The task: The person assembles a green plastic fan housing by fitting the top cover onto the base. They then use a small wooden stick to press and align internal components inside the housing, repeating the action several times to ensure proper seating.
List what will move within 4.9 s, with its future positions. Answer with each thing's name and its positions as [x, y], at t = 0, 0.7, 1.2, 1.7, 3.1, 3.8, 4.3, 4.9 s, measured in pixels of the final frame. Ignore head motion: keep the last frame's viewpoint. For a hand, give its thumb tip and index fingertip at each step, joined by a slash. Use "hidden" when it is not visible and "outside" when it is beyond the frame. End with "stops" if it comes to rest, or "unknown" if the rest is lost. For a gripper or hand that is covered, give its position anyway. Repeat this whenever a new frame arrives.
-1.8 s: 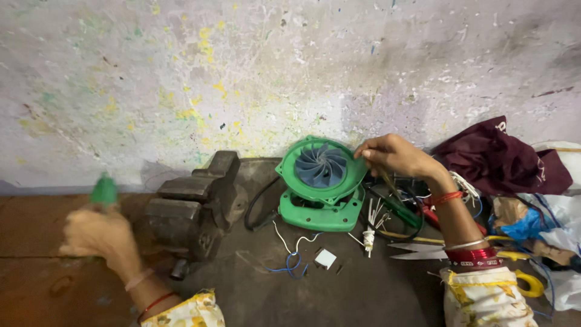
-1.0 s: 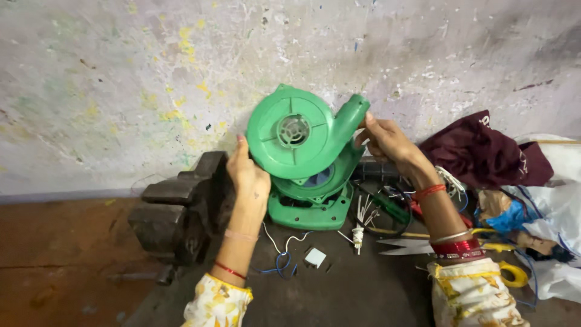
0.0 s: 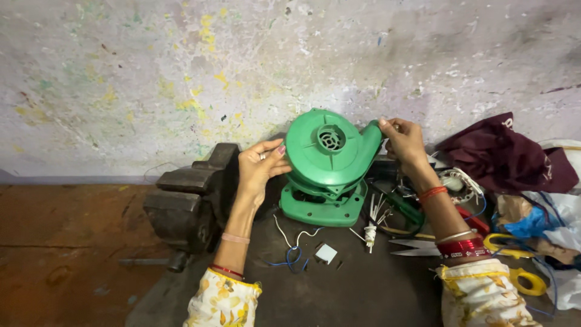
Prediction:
green plastic blower cover: [328, 147] [325, 157] stops
left hand: [282, 149]/[284, 143] [270, 155]/[274, 154] [275, 158]/[279, 158] [279, 156]/[287, 166] [277, 155]/[287, 167] [279, 156]/[287, 169] [279, 158]/[287, 168] [279, 158]/[285, 164]
right hand: [383, 121]/[379, 130] [377, 128]/[378, 134] [378, 130]/[380, 133] [379, 131]/[378, 140] [382, 130]/[382, 149] [380, 134]/[387, 140] [378, 136]/[386, 134] [336, 233]/[322, 230]

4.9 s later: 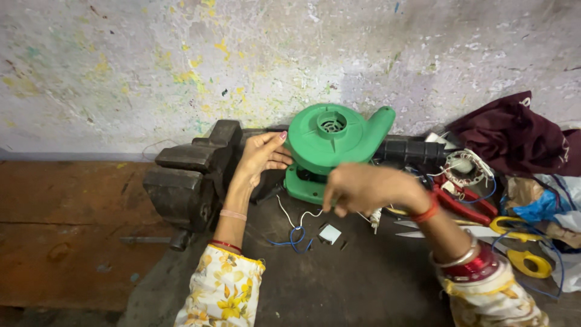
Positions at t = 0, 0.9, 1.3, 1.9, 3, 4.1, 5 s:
amber-handled screwdriver: hidden hidden hidden hidden hidden [392, 140] [353, 143]
left hand: [283, 134]/[289, 140] [284, 134]/[289, 139] [284, 134]/[290, 138] [284, 135]/[290, 138] [284, 134]/[290, 138] [281, 127]/[280, 125] [337, 153]/[339, 157]
right hand: [342, 213]/[328, 209] [318, 227]/[316, 223] [355, 168]/[347, 162] [348, 168]/[341, 161] [347, 172]/[342, 167] [380, 114]/[375, 101] [368, 93]/[364, 94]

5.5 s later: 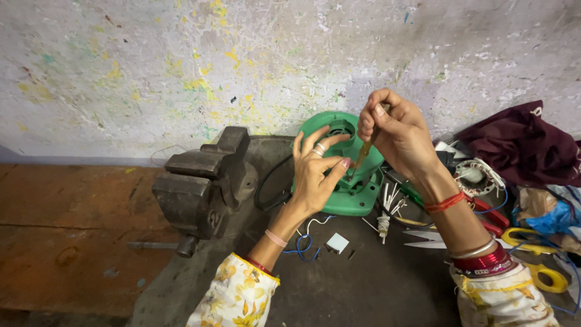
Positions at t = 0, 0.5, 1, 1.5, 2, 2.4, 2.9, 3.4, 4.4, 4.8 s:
amber-handled screwdriver: [364, 152] [364, 152] [361, 145] [357, 143] [360, 146] [360, 149] [356, 144] stops
left hand: [349, 164]/[350, 168] [355, 168]/[351, 169] [357, 172]/[351, 170] stops
right hand: [377, 107]/[373, 108] [374, 110]/[370, 111] [371, 119]/[345, 95] [360, 129]/[346, 106] [366, 132]/[356, 109] [361, 135]/[363, 113] [361, 124]/[348, 108] [365, 125]/[347, 107] [363, 130]/[357, 108] [370, 128]/[351, 103]

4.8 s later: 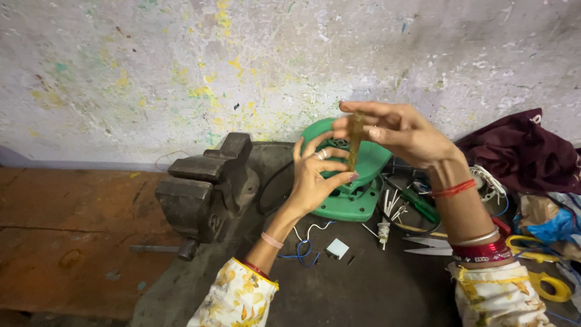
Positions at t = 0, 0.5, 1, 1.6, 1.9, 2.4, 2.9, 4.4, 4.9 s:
right hand: [367, 135]/[349, 111] [361, 140]/[359, 115] [363, 137]/[351, 118] [365, 130]/[349, 107] [364, 135]/[355, 117] [362, 135]/[347, 116] [359, 139]/[353, 117] [363, 136]/[370, 121] [366, 132]/[343, 117]

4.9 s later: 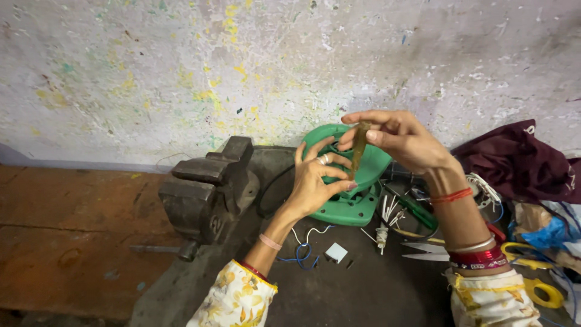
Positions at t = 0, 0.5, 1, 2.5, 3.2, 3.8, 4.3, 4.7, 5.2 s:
right hand: [366, 136]/[344, 122] [358, 141]/[359, 126] [361, 138]/[357, 123] [362, 138]/[351, 126] [359, 138]/[344, 118] [362, 138]/[368, 124] [365, 132]/[344, 121] [361, 137]/[354, 130] [358, 134]/[342, 121]

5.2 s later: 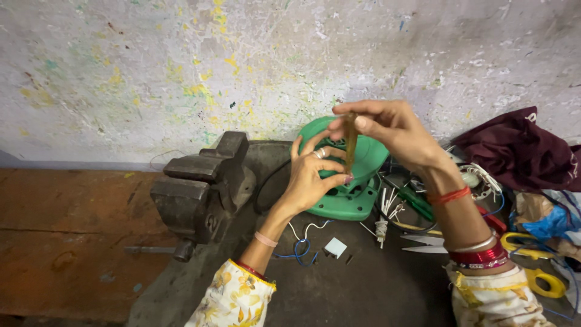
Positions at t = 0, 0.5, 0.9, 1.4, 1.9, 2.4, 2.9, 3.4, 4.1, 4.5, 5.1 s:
right hand: [354, 126]/[338, 113] [353, 130]/[347, 116] [361, 130]/[345, 120] [356, 135]/[342, 119] [357, 131]/[356, 113] [359, 131]/[346, 124] [355, 136]/[350, 125] [352, 131]/[357, 120] [359, 129]/[341, 120] [358, 129]/[354, 120] [359, 130]/[345, 123]

